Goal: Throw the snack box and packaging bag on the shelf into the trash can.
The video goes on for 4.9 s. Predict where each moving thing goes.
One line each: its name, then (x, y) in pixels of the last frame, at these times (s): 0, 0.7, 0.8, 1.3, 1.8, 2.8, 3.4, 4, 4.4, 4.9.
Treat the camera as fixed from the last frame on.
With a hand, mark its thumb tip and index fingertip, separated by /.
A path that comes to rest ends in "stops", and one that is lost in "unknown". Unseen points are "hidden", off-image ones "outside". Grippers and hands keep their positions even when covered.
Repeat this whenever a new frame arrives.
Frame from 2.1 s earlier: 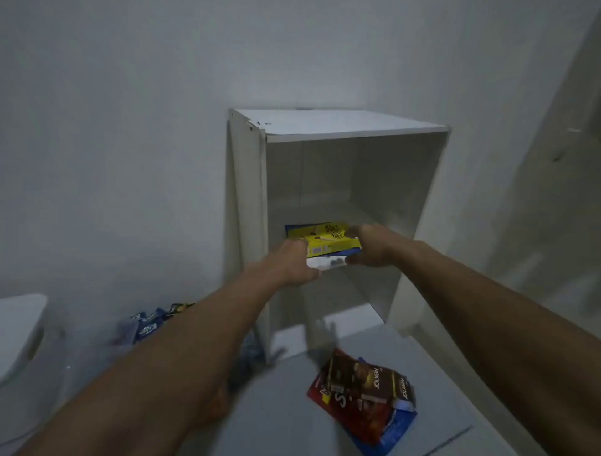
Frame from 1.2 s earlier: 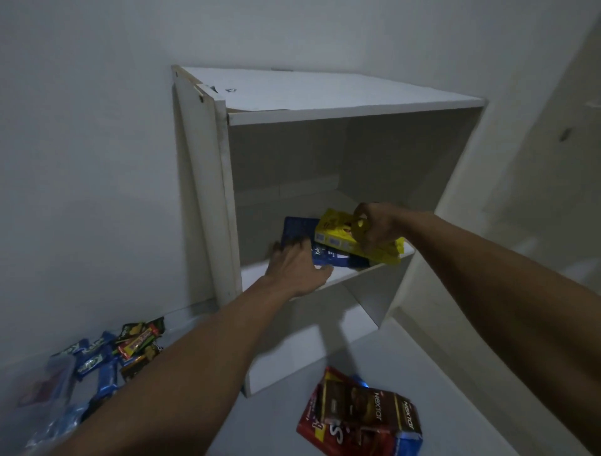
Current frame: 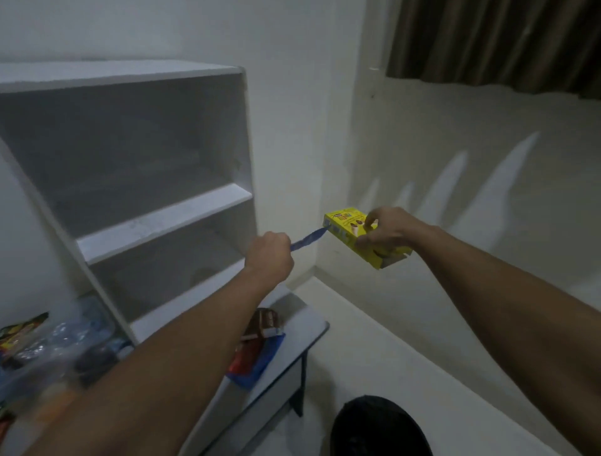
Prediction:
yellow snack box: (364, 236) (420, 379) (418, 401) outside outside stops
blue packaging bag: (303, 242) (365, 375) (364, 386) (362, 439) outside stops
brown snack box: (264, 324) (264, 324) (264, 324) (264, 324) (264, 324) (264, 324) (246, 318) (290, 320) (291, 331) (302, 330)
red and blue packaging bags: (249, 357) (249, 357) (249, 357) (249, 357) (249, 357) (249, 357) (249, 357) (249, 357) (258, 361) (271, 354)
left hand: (280, 251)/(280, 251) (370, 356)/(363, 367) (371, 369)/(365, 381) (368, 412)/(363, 425) (370, 415)/(358, 412) (239, 334)/(237, 318) (213, 350)/(199, 337) (241, 358)/(225, 332) (249, 365)/(221, 369) (260, 355)/(242, 348)
right hand: (357, 241)/(366, 227) (418, 379)/(435, 373) (416, 396)/(432, 392) (393, 445)/(413, 452) (397, 435)/(410, 439) (278, 327)/(286, 306) (242, 328)/(253, 307) (272, 326)/(292, 310) (283, 346)/(296, 322) (293, 343)/(309, 323)

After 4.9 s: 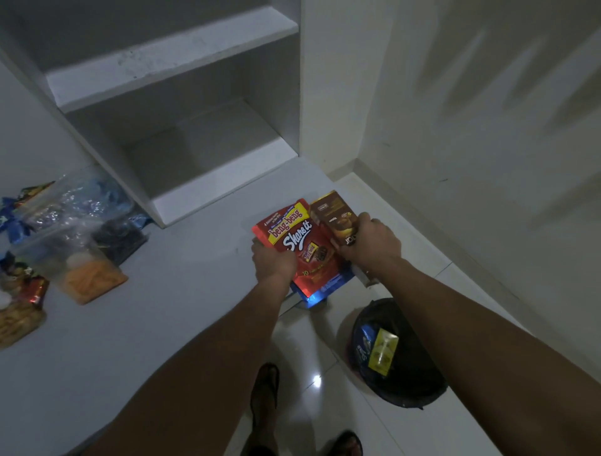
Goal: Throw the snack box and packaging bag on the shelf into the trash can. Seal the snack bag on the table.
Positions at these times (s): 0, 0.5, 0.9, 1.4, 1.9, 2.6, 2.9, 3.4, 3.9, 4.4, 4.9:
brown snack box: (343, 230) (447, 275) (444, 349) (414, 359) (392, 359) (392, 359) (392, 359) hidden hidden hidden hidden
red and blue packaging bags: (305, 251) (392, 270) (400, 326) (378, 338) (374, 350) (374, 350) (374, 350) hidden hidden hidden hidden
left hand: (294, 253)/(273, 242) (406, 269)/(389, 236) (427, 326)/(414, 298) (400, 343)/(389, 315) (416, 327)/(400, 299) (314, 273)/(298, 232) (99, 328)/(92, 275) outside outside outside outside
right hand: (335, 245)/(357, 225) (444, 280)/(475, 271) (446, 347)/(473, 349) (417, 353)/(437, 359) (445, 335)/(461, 338) (356, 261)/(373, 231) (155, 296)/(181, 240) outside outside outside outside

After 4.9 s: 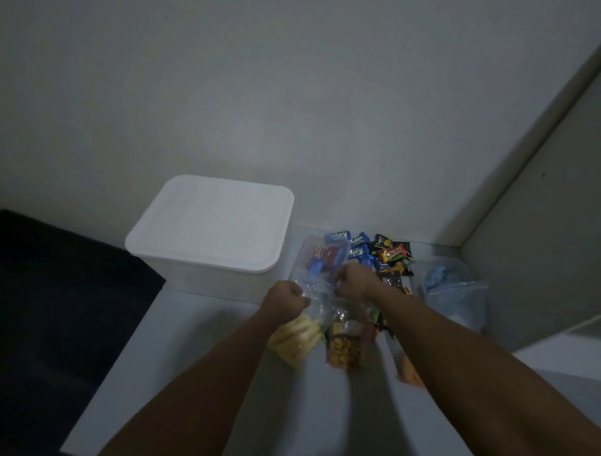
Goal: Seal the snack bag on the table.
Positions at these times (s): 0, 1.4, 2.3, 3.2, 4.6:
clear zip bag of yellow snack sticks: (300, 330) (266, 357) (273, 323) (274, 295) (276, 289)
left hand: (308, 300)/(304, 301) (267, 319)/(259, 328) (251, 310)/(251, 289) (260, 267)/(258, 265) (262, 266)/(256, 265)
right hand: (338, 291)/(335, 284) (279, 334)/(285, 327) (288, 286)/(285, 282) (286, 269)/(287, 265) (297, 272)/(299, 262)

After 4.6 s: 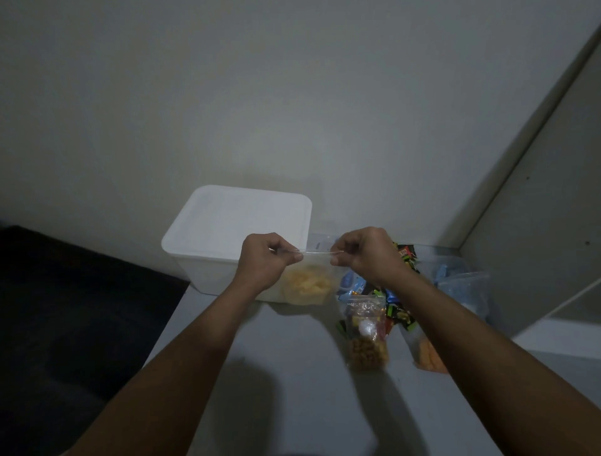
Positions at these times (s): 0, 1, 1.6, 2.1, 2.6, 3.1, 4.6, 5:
clear zip bag of yellow snack sticks: (309, 279) (320, 286) (319, 297) (313, 303) (308, 319) (301, 311) (317, 322) (317, 322)
clear zip bag of small brown snacks: (367, 336) (367, 336) (367, 336) (367, 336) (367, 336) (367, 336) (370, 356) (371, 362)
left hand: (300, 256)/(296, 254) (313, 241)/(305, 266) (306, 260)/(312, 267) (310, 272)/(313, 278) (286, 292)/(285, 290) (275, 288)/(269, 284) (361, 330)/(366, 338) (364, 346)/(363, 356)
right hand: (332, 260)/(332, 252) (344, 261)/(344, 252) (338, 274)/(338, 262) (337, 270)/(341, 279) (323, 276)/(321, 282) (318, 262)/(319, 257) (385, 337)/(382, 335) (384, 352)/(383, 357)

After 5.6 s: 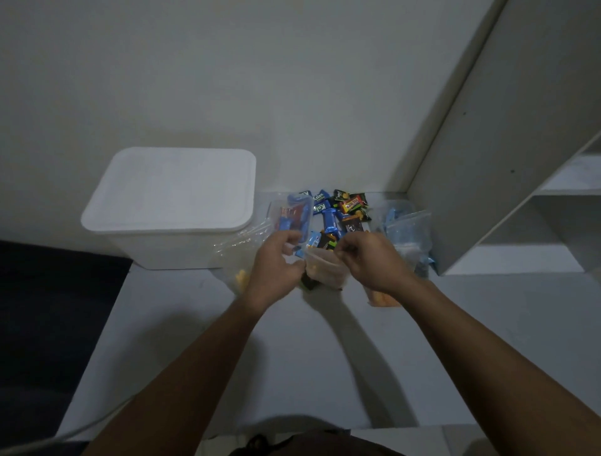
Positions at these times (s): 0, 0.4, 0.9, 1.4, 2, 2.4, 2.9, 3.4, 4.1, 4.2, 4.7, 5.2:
clear zip bag of small brown snacks: (326, 269) (321, 268) (316, 249) (314, 243) (315, 241) (318, 239) (314, 240) (315, 247) (312, 247) (314, 252) (312, 272) (289, 296)
left hand: (302, 264)/(303, 243) (301, 240)/(304, 239) (309, 230)/(310, 225) (311, 224)/(312, 218) (312, 220)/(312, 213) (308, 215)/(308, 209) (303, 214)/(304, 209) (306, 225)/(303, 219) (301, 211)/(299, 231) (298, 218)/(301, 233) (295, 252)/(301, 260) (272, 290)/(272, 285)
right hand: (341, 252)/(335, 255) (329, 236)/(335, 242) (329, 227)/(330, 229) (327, 221)/(331, 223) (330, 220)/(331, 221) (336, 217)/(335, 218) (324, 217)/(327, 214) (333, 225)/(333, 217) (325, 227)/(326, 225) (324, 231)/(325, 228) (315, 247)/(319, 256) (297, 260)/(294, 268)

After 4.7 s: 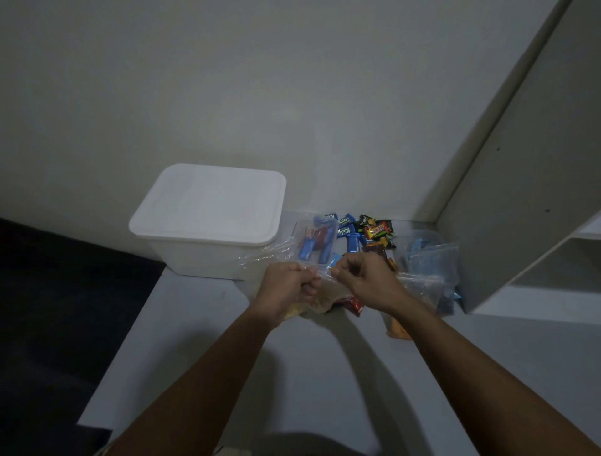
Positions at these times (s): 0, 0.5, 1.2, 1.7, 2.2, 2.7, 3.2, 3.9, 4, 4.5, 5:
clear zip bag of small brown snacks: (325, 292) (302, 313) (296, 313) (309, 296) (309, 296) (309, 296) (309, 296) (309, 296) (309, 296) hidden hidden
clear zip bag of orange snacks: (401, 322) (401, 322) (401, 322) (425, 300) (428, 304) (399, 323) (405, 303) (412, 290) (413, 289) (410, 279) (417, 286)
left hand: (313, 272)/(319, 281) (288, 307)/(288, 302) (297, 282)/(290, 263) (393, 303)/(390, 300) (397, 298)/(395, 307) (388, 314)/(390, 319) (384, 304)/(389, 305) (395, 266)/(398, 265) (397, 266)/(402, 262) (401, 259)/(406, 254) (403, 259)/(402, 257)
right hand: (333, 269)/(337, 279) (315, 280)/(311, 288) (337, 262)/(334, 259) (430, 282)/(421, 272) (414, 314)/(414, 305) (400, 323)/(401, 327) (418, 299)/(413, 298) (418, 278)/(421, 280) (420, 274)/(423, 275) (418, 264)/(417, 264) (414, 265)/(413, 263)

